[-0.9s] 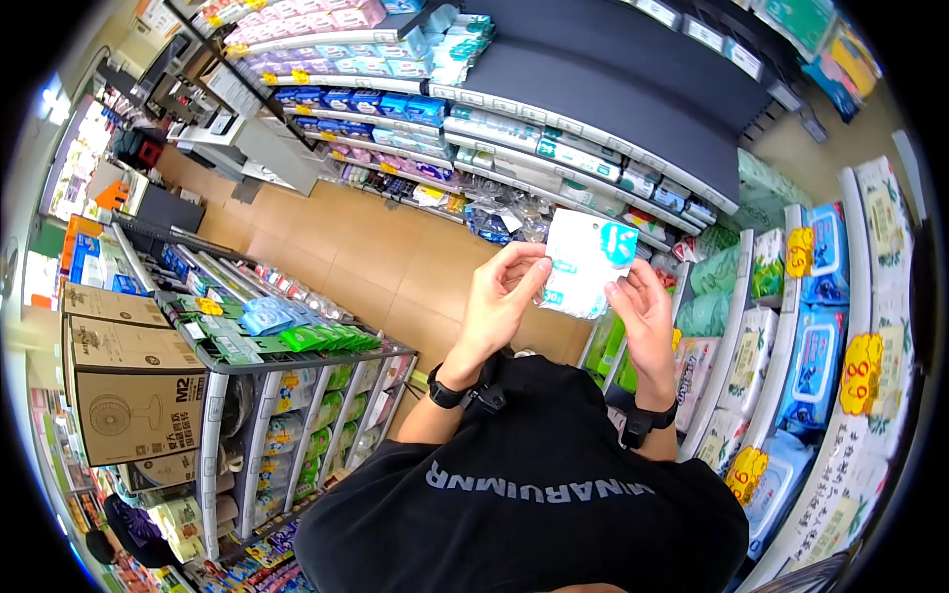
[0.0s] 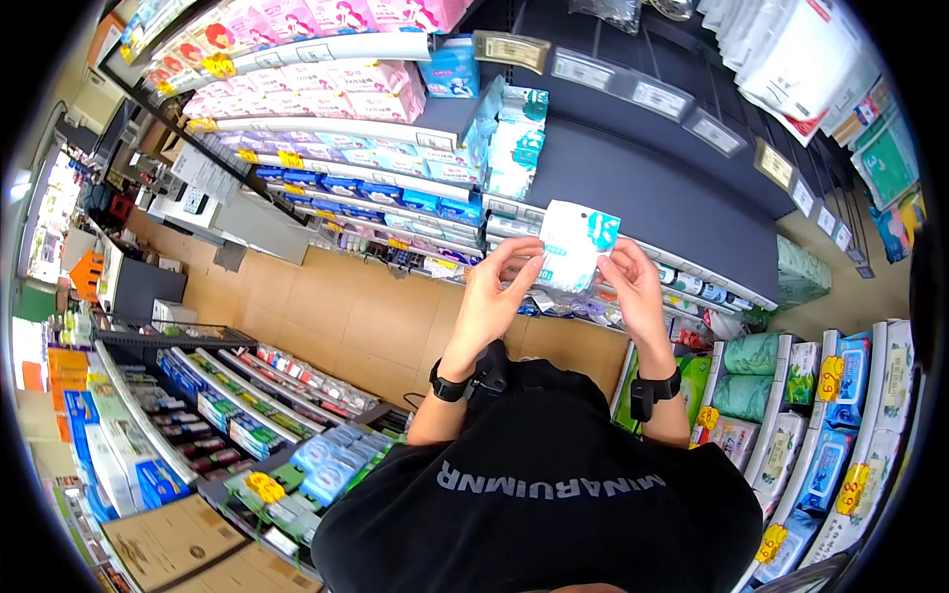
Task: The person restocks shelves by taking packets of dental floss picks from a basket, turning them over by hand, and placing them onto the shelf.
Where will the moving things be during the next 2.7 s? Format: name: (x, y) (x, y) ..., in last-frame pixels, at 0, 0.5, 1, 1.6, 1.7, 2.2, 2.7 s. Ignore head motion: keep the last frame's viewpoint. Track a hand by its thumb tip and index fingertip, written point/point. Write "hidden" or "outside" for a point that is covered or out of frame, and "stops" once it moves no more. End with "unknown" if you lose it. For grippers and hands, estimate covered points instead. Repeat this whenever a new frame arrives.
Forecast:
white and teal floss pick packet: (575, 248) (555, 154) (543, 121) (517, 138) stops
left hand: (540, 261)/(539, 246) (510, 194)/(507, 185) stops
right hand: (601, 259)/(598, 250) (573, 166)/(571, 161) (561, 126)/(562, 122) (536, 149)/(536, 147) (533, 153)/(534, 150) (534, 142)/(543, 143) (526, 142)/(544, 138)

